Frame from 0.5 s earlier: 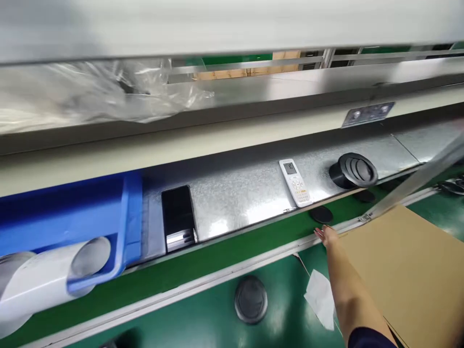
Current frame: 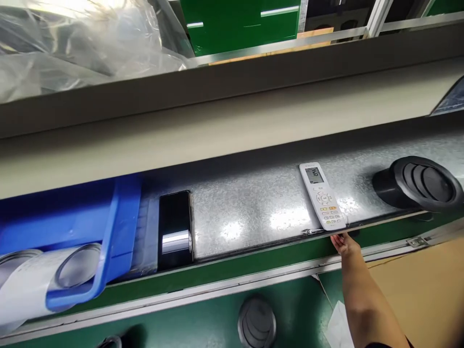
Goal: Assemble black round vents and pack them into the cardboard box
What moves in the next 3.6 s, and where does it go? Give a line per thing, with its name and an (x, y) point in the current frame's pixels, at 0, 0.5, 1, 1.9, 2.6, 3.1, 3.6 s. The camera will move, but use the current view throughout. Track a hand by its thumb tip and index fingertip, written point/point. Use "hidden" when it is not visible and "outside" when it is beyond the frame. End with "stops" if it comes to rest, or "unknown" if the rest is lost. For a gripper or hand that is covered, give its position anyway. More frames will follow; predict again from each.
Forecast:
black louvered vent disc: (318, 241) (277, 253) hidden hidden outside hidden outside
right hand: (342, 231)/(339, 232) (281, 262)/(285, 264) unknown

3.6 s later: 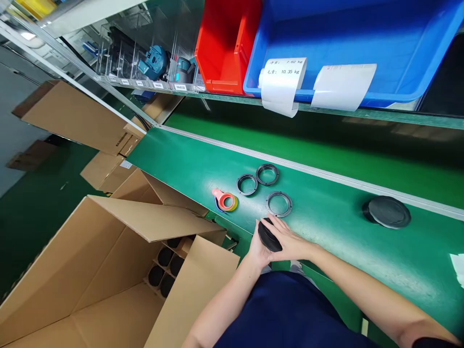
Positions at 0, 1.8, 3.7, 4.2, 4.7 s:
black round vent: (387, 212) (229, 276) hidden hidden hidden
black louvered vent disc: (269, 236) (149, 296) hidden hidden hidden
black vent ring: (279, 204) (158, 290) hidden hidden hidden
left hand: (258, 219)/(279, 220) (163, 291)/(137, 291) unknown
right hand: (268, 256)/(262, 221) (201, 299)/(175, 276) unknown

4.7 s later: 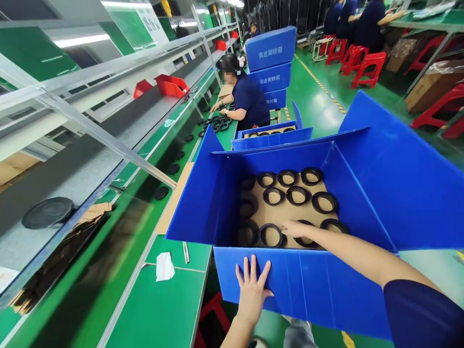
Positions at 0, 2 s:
left hand: (273, 294)/(269, 262) (276, 279)/(275, 271)
right hand: (279, 231)/(281, 229) (261, 199)/(266, 196)

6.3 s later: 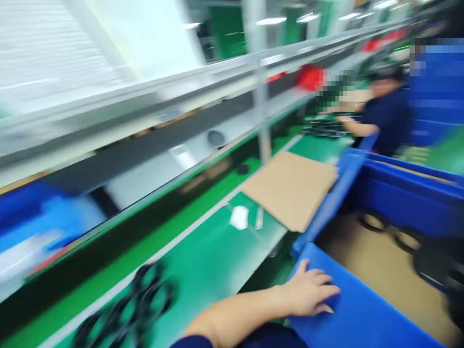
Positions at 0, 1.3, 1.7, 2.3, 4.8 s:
blue plastic box with flaps: (392, 261) (312, 229) (312, 229) (376, 265) (301, 255)

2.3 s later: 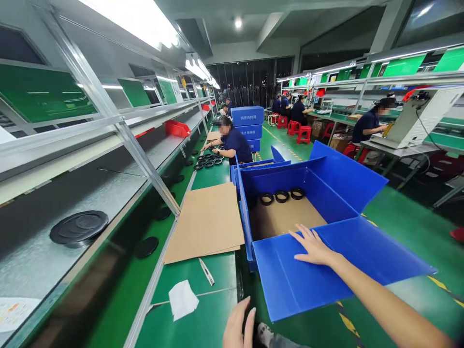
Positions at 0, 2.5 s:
blue plastic box with flaps: (286, 217) (260, 254)
left hand: (251, 314)/(251, 300) outside

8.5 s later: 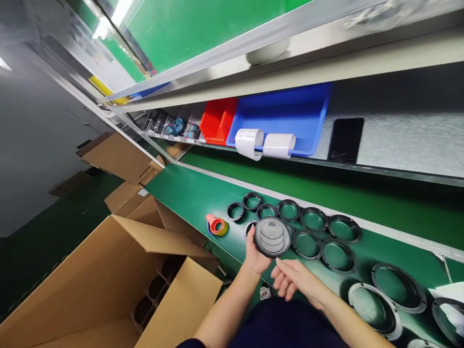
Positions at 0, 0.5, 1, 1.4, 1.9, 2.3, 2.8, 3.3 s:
black louvered vent disc: (273, 237) (222, 260) (213, 263) (223, 265) (248, 234) (240, 241) (247, 248) (238, 261)
black vent ring: (253, 232) (253, 232) (253, 232) (253, 232) (253, 232) (244, 243) (253, 250) (244, 261)
left hand: (255, 228)/(273, 227) (214, 246)/(226, 246) (207, 247)/(221, 249) (219, 252)/(230, 253) (236, 239)/(246, 242) (230, 242)/(240, 249) (247, 263)/(242, 242) (254, 276)/(248, 244)
right hand: (276, 257)/(274, 270) (231, 254)/(230, 250) (229, 254)/(227, 253) (228, 283)/(229, 261) (249, 252)/(249, 224) (240, 251)/(242, 229) (249, 243)/(259, 232) (248, 254)/(252, 252)

